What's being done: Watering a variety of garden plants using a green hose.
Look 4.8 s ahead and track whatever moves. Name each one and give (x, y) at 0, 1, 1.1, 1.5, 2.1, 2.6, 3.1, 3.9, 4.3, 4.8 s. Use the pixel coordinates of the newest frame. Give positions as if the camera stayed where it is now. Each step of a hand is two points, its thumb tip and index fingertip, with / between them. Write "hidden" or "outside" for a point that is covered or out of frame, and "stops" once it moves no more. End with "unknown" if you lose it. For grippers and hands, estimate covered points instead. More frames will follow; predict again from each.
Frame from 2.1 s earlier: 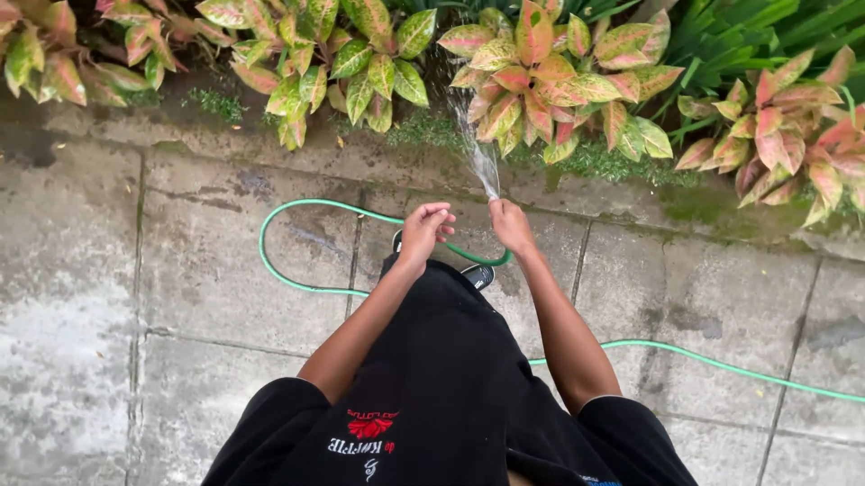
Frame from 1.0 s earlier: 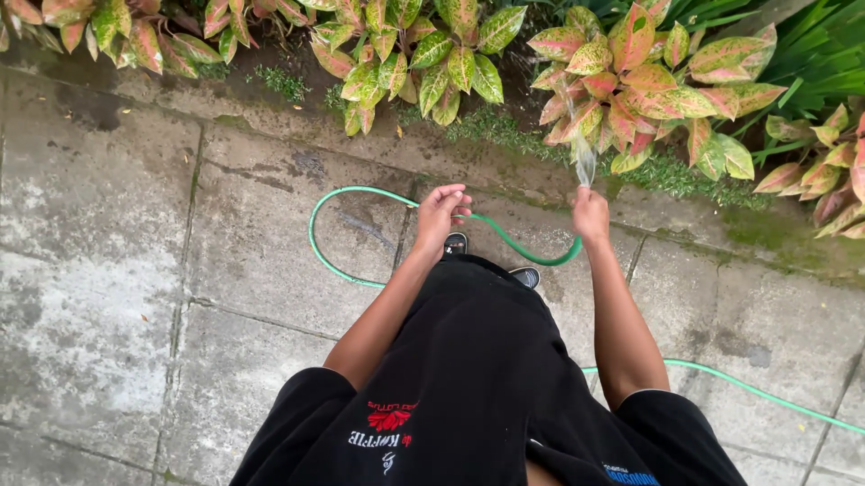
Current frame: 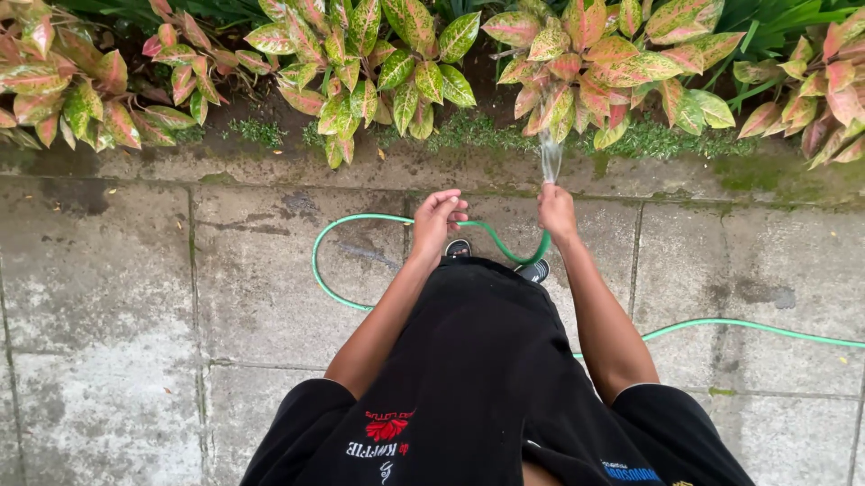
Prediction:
green garden hose: (519, 261) (512, 246) (516, 249) (521, 264) (511, 250) (512, 254) (512, 251) (503, 246) (504, 240) (511, 250)
right hand: (547, 181)/(539, 198) (505, 172)/(505, 189) (515, 174)/(515, 192) (536, 186)/(534, 206) (497, 180)/(499, 196) (512, 179)/(510, 197) (512, 175)/(510, 193) (506, 166)/(504, 186) (495, 168)/(495, 185) (515, 174)/(513, 193)

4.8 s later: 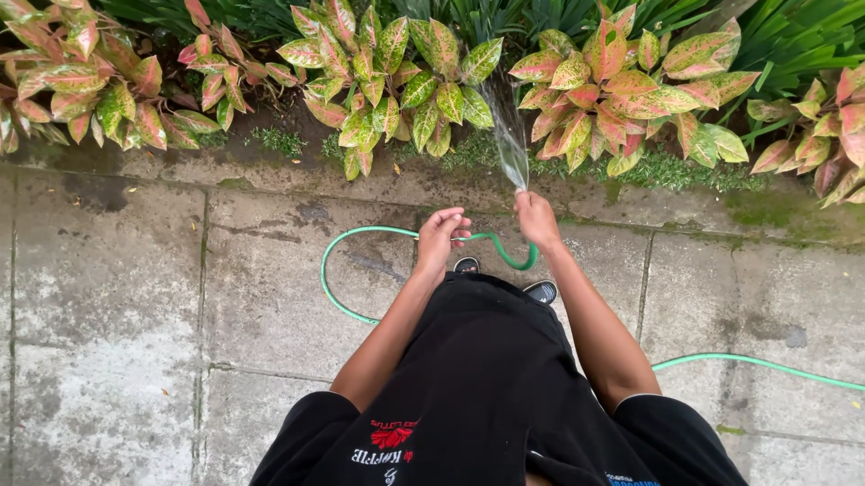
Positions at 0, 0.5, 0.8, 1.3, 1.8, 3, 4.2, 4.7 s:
green garden hose: (515, 265) (533, 280) (541, 285) (542, 288) (541, 282) (538, 287) (540, 288) (545, 281)
left hand: (456, 216)/(461, 210) (474, 215)/(479, 209) (488, 216)/(494, 211) stops
right hand: (521, 190)/(518, 209) (580, 212)/(569, 227) (593, 222)/(580, 236) (594, 223)/(580, 237) (608, 219)/(595, 232) (616, 228)/(603, 237) (591, 221)/(578, 236) (578, 213)/(567, 231)

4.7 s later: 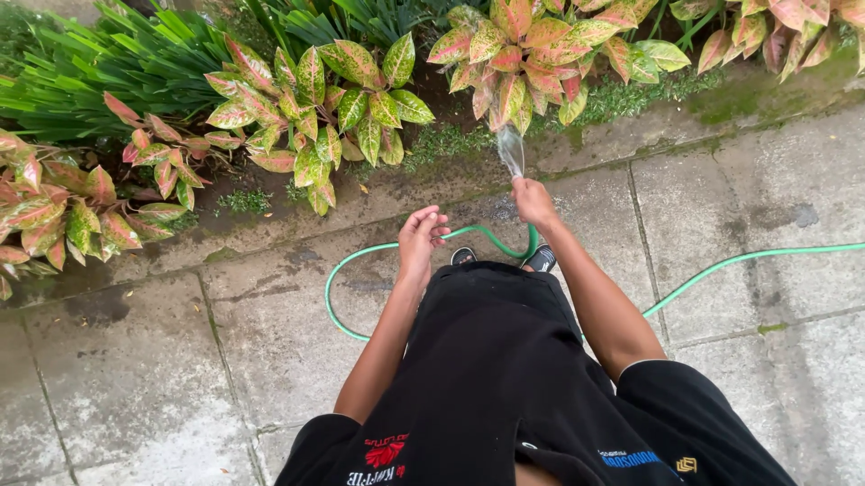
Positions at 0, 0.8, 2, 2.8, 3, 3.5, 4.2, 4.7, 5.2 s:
right hand: (515, 177)/(513, 196) (553, 162)/(562, 177) (548, 169)/(541, 188) (539, 168)/(531, 184) (541, 166)/(532, 182) (537, 161)/(529, 178) (543, 157)/(535, 174) (552, 151)/(543, 169) (523, 167)/(520, 185)

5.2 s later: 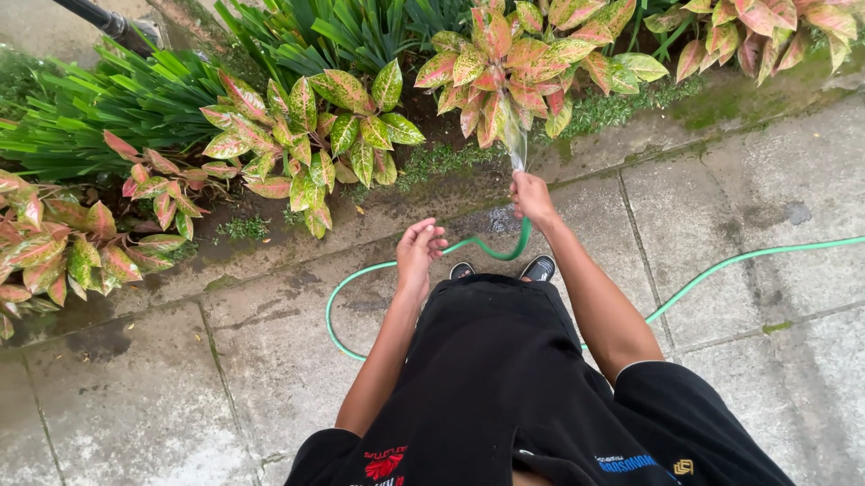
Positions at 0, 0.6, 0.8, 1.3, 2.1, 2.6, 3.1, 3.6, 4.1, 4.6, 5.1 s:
green garden hose: (500, 257) (497, 250) (494, 254) (483, 252) (471, 253) (474, 253) (478, 256) (486, 259) (499, 262) (503, 251) (515, 245)
left hand: (428, 228)/(433, 221) (426, 230)/(430, 222) (423, 230)/(427, 222) (414, 232)/(419, 224) (402, 235)/(406, 227) (401, 232)/(405, 225) (405, 230)/(410, 222) (409, 229)/(414, 222) (424, 227)/(428, 220) (433, 226)/(438, 219) (442, 216)/(447, 209)
right hand: (516, 172)/(513, 190) (506, 170)/(506, 188) (494, 172)/(495, 190) (464, 181)/(469, 198) (447, 183)/(454, 201) (449, 189)/(456, 206) (460, 185)/(465, 203) (486, 180)/(486, 196) (522, 182)/(518, 199) (554, 170)/(547, 185) (588, 156)/(575, 173)

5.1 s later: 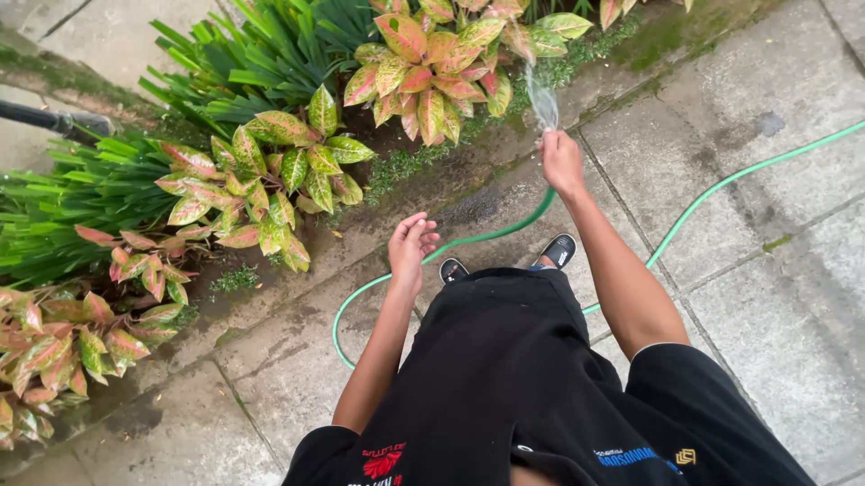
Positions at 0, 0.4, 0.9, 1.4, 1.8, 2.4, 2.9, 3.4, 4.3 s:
green garden hose: (500, 232) (522, 223) (539, 212) (557, 221) (573, 210) (587, 199) (518, 226) (433, 246) (394, 263)
left hand: (421, 222)/(425, 214) (457, 210)/(462, 203) (487, 209)/(492, 201) (491, 213)/(496, 206) (517, 184)/(521, 176) (486, 199)/(490, 191) (439, 214)/(442, 204) (373, 248)/(375, 238) (311, 280)/(313, 270)
right hand: (549, 129)/(542, 148) (570, 117)/(561, 137) (594, 96)/(584, 117) (594, 94)/(589, 117) (627, 77)/(619, 101) (642, 56)/(636, 81) (513, 124)/(515, 144) (418, 147)/(422, 165) (374, 183)/(379, 200)

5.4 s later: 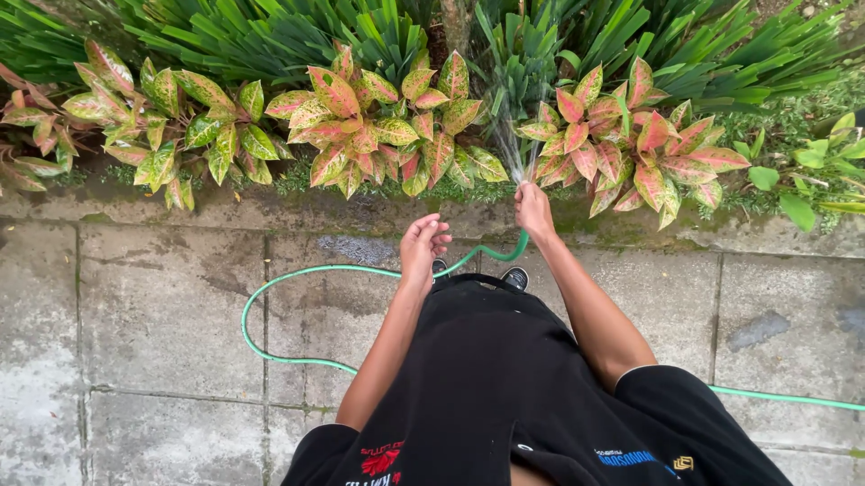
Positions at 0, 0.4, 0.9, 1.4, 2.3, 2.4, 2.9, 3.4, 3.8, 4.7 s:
green garden hose: (497, 255) (496, 256) (498, 255) (497, 259) (501, 259) (500, 259) (501, 261) (505, 262) (512, 266) (538, 290)
left hand: (433, 223)/(437, 216) (430, 224)/(435, 217) (432, 225)/(437, 218) (432, 225)/(438, 218) (436, 227)/(441, 219) (436, 226)/(441, 219) (435, 227)/(440, 220) (435, 230)/(439, 222) (443, 232)/(448, 224) (470, 247)/(474, 240)
right hand: (525, 181)/(518, 197) (520, 181)/(514, 198) (521, 182)/(516, 199) (508, 189)/(505, 206) (497, 193)/(498, 210) (496, 192)/(496, 210) (489, 201)/(491, 218) (508, 195)/(506, 212) (542, 185)/(537, 201) (604, 220)/(591, 233)

